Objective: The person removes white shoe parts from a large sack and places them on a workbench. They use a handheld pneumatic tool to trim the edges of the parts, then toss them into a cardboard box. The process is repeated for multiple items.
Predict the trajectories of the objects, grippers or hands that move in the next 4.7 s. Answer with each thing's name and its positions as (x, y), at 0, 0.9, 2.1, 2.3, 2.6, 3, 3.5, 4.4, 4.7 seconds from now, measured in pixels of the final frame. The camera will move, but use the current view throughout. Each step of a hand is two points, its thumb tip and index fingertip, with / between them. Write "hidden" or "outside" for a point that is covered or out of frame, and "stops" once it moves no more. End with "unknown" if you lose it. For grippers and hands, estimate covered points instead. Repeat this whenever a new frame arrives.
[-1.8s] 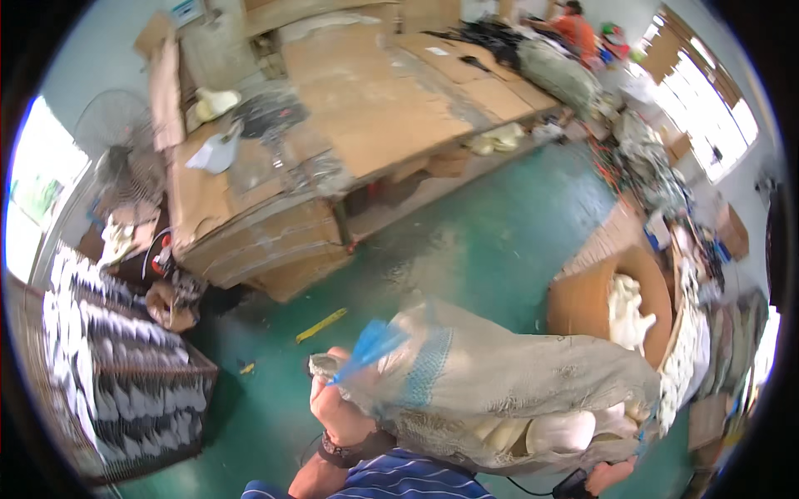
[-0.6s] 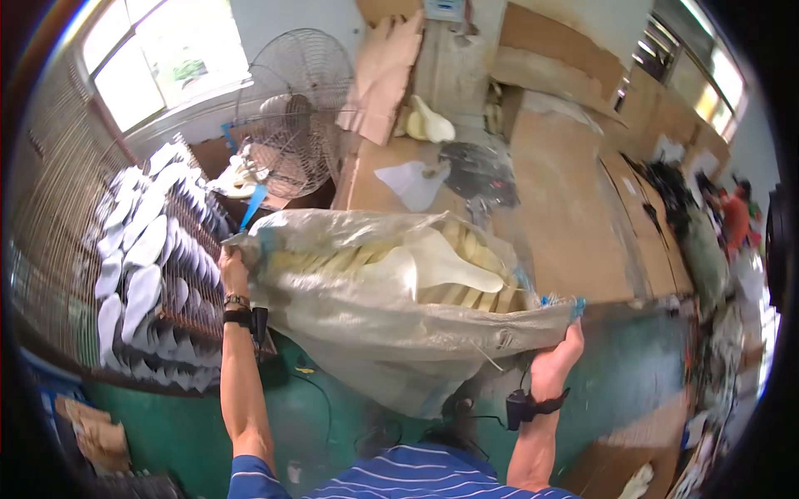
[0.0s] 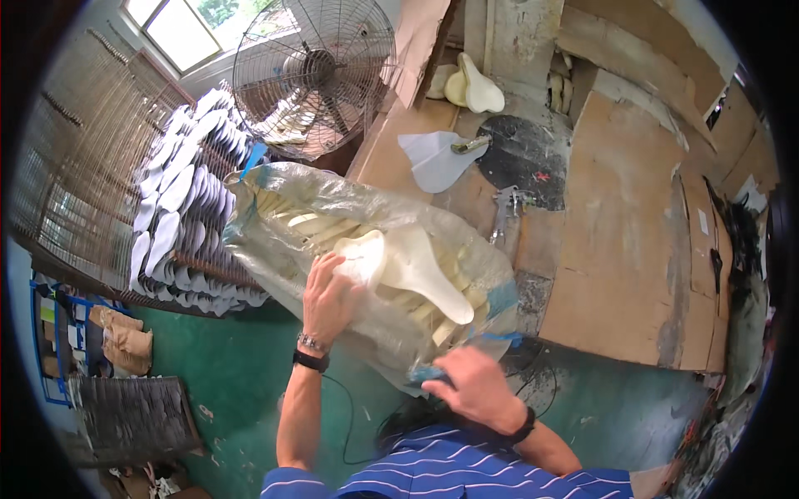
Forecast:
white foam saddle pad: (360, 259) (365, 249) (463, 333) (516, 308) (573, 277) hidden hidden hidden hidden
white foam saddle pad: (422, 268) (403, 257) (556, 336) (594, 316) (623, 254) (614, 172) (612, 150) stops
stack of foam saddle pads: hidden (404, 258) (404, 258) (404, 258) (404, 258) (404, 258) (404, 258) (332, 230) (340, 241)
left hand: (355, 289)/(345, 283) (371, 301)/(333, 268) (523, 379)/(523, 354) (559, 332)/(571, 316) (597, 284)/(603, 298) (525, 271)/(513, 264) (297, 230)/(251, 239) (344, 236)/(296, 243) (375, 250)/(331, 266)
right hand: (436, 372)/(444, 360) (428, 302)/(428, 272) (577, 408)/(586, 401) (593, 369)/(611, 330) (614, 268)/(620, 241) (622, 160)/(617, 160) (601, 199)/(601, 185) (317, 220)/(302, 202) (311, 234)/(297, 219)

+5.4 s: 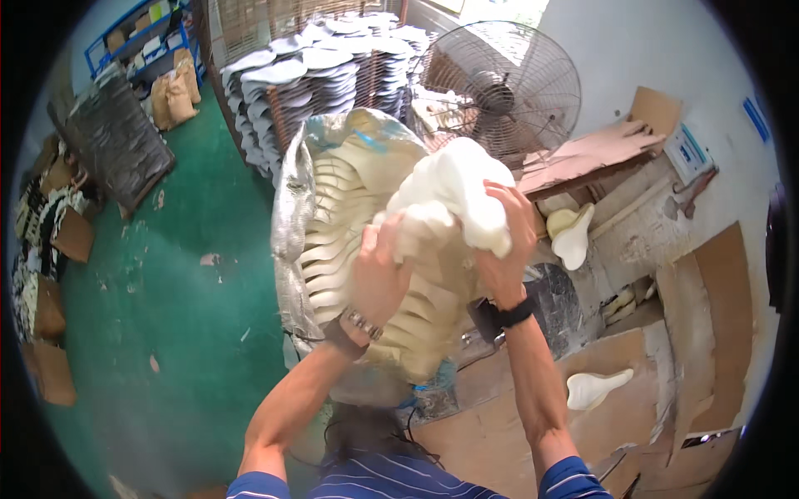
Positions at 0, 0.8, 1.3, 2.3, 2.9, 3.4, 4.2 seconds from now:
stack of foam saddle pads: (447, 200) (549, 424) (539, 407) stops
metal pneumatic spray gun with hoses: (496, 331) (496, 331) (496, 331) (487, 328) outside outside hidden
white foam saddle pad: hidden hidden (527, 449) (488, 436) (488, 444) stops
left hand: (406, 259)/(398, 212) (540, 429)/(565, 404) (542, 428)/(547, 399) (455, 341)/(455, 337) (413, 498)/(433, 491) (346, 443)/(357, 436) outside
right hand: (464, 222)/(487, 192) (587, 412)/(597, 405) (572, 429)/(574, 428) (487, 447)/(497, 447) outside outside unknown

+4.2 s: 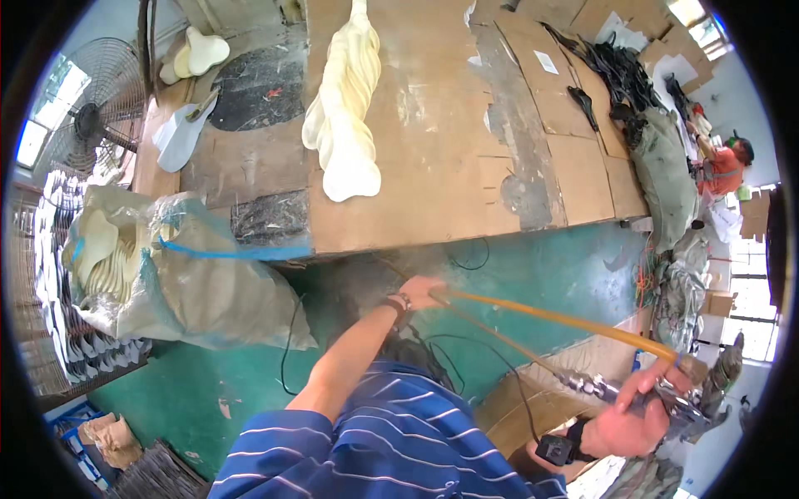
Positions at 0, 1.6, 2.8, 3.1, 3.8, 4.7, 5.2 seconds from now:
metal pneumatic spray gun with hoses: (668, 399) hidden outside outside outside (565, 454) (513, 447)
left hand: (441, 307)/(439, 284) (588, 404)/(581, 404) (318, 277)/(317, 285) (462, 411)/(451, 404) (330, 342)/(332, 323) (307, 333)/(310, 327) (304, 350)/(309, 346)

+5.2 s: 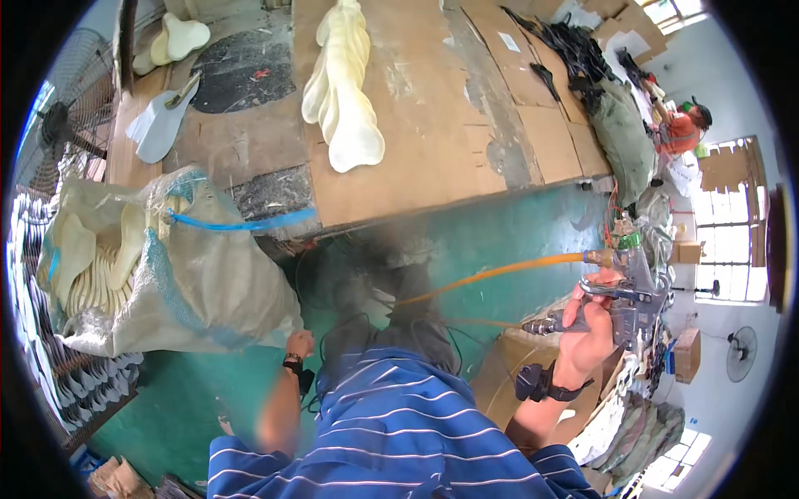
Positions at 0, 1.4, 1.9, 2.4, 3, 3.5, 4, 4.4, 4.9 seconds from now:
metal pneumatic spray gun with hoses: (612, 306) (526, 279) (529, 246) (521, 238) (484, 229) (502, 254) (534, 256) (523, 279) (512, 272)
white foam saddle pad: (355, 137) (355, 137) (355, 137) (355, 137) (355, 137) (355, 137) (354, 154) (344, 164) (478, 102)
left hand: (308, 339)/(312, 335) (326, 279)/(326, 272) (317, 170)/(309, 156) (500, 229)/(507, 199) (521, 271)/(523, 255) (326, 166)/(313, 147) (333, 177)/(327, 165) (323, 183)/(320, 172) (365, 114)/(358, 92)
right hand: (591, 304)/(600, 268) (517, 295)/(520, 246) (514, 266)/(522, 208) (489, 250)/(493, 198) (482, 266)/(476, 237) (499, 268)/(496, 224) (519, 271)/(527, 222) (518, 293)/(519, 250) (510, 290)/(509, 242)

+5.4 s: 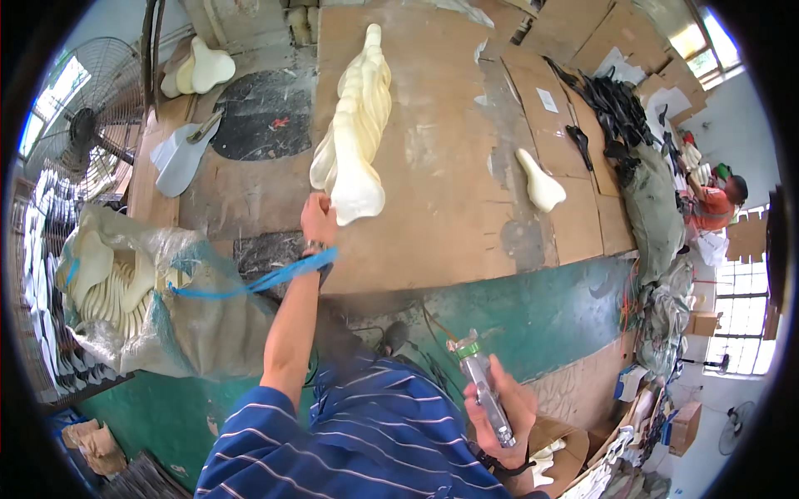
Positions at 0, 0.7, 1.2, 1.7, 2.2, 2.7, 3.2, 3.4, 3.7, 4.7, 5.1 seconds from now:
metal pneumatic spray gun with hoses: (483, 389) (471, 373) (439, 373) (422, 357) (421, 353) (404, 372) (436, 372) (451, 373) (453, 378) (426, 393) (443, 395)
white foam saddle pad: (357, 187) (532, 163) stops
white foam saddle pad: hidden (355, 172) (505, 206) (450, 313) (450, 313) (450, 313) (450, 313) (450, 313) (450, 313) (440, 329) (493, 335)
white foam saddle pad: hidden hidden (346, 155) (344, 165) (347, 166) (335, 176) (403, 114) (532, 142) stops
left hand: (333, 211)/(327, 201) (330, 188)/(325, 175) (336, 154)/(331, 129) (310, 175)/(314, 157) (313, 176)/(316, 158) (310, 189)/(309, 171) (404, 168)/(402, 143) (547, 382)/(579, 364) (574, 429)/(599, 413) (431, 320)/(441, 319) (480, 325)/(489, 319)
right hand: (468, 399)/(487, 358) (454, 383)/(472, 341) (440, 399)/(446, 336) (425, 387)/(426, 318) (407, 361)/(428, 315) (404, 402)/(415, 336) (425, 404)/(461, 339) (440, 394)/(475, 352) (443, 394)/(467, 366) (420, 400)/(436, 391) (437, 407)/(455, 391)

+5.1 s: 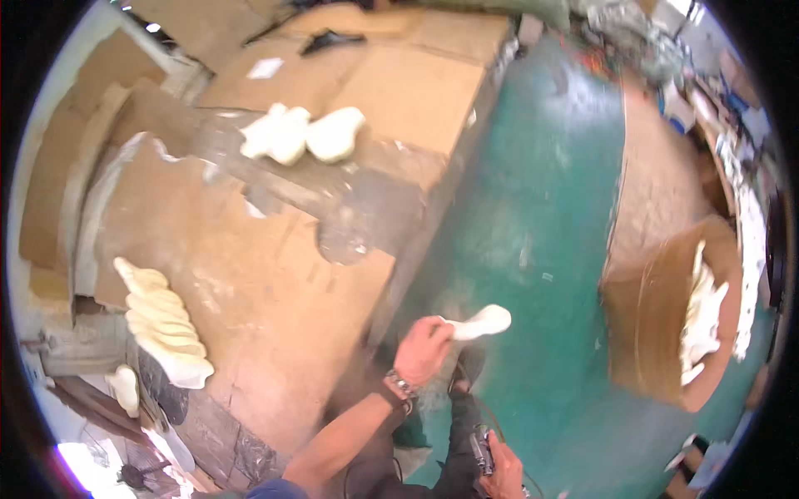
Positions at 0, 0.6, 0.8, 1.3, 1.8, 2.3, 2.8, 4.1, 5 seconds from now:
metal pneumatic spray gun with hoses: (482, 449) outside outside outside outside outside outside (155, 481) (166, 456)
white foam saddle pad: (481, 323) (330, 120) stops
white foam saddle pad: (182, 366) (182, 366) (182, 366) (194, 352) (197, 340) (239, 258) stops
white foam saddle pad: hidden hidden hidden hidden hidden (159, 360) (88, 338) (69, 311) (69, 311)
white foam saddle pad: hidden hidden hidden hidden hidden hidden (143, 361) (173, 319) (140, 253)
left hand: (448, 337)/(448, 322) (284, 409)/(282, 394) (245, 429)/(240, 422) (210, 377)/(196, 363) (194, 377)/(180, 366) (201, 355)/(192, 349) (153, 345)/(145, 331) (185, 338)/(178, 333) (117, 291)/(111, 284)
right hand: (489, 464)/(494, 432) outside outside outside outside outside outside/(195, 491) (170, 489)/(137, 445) (181, 466)/(149, 422)

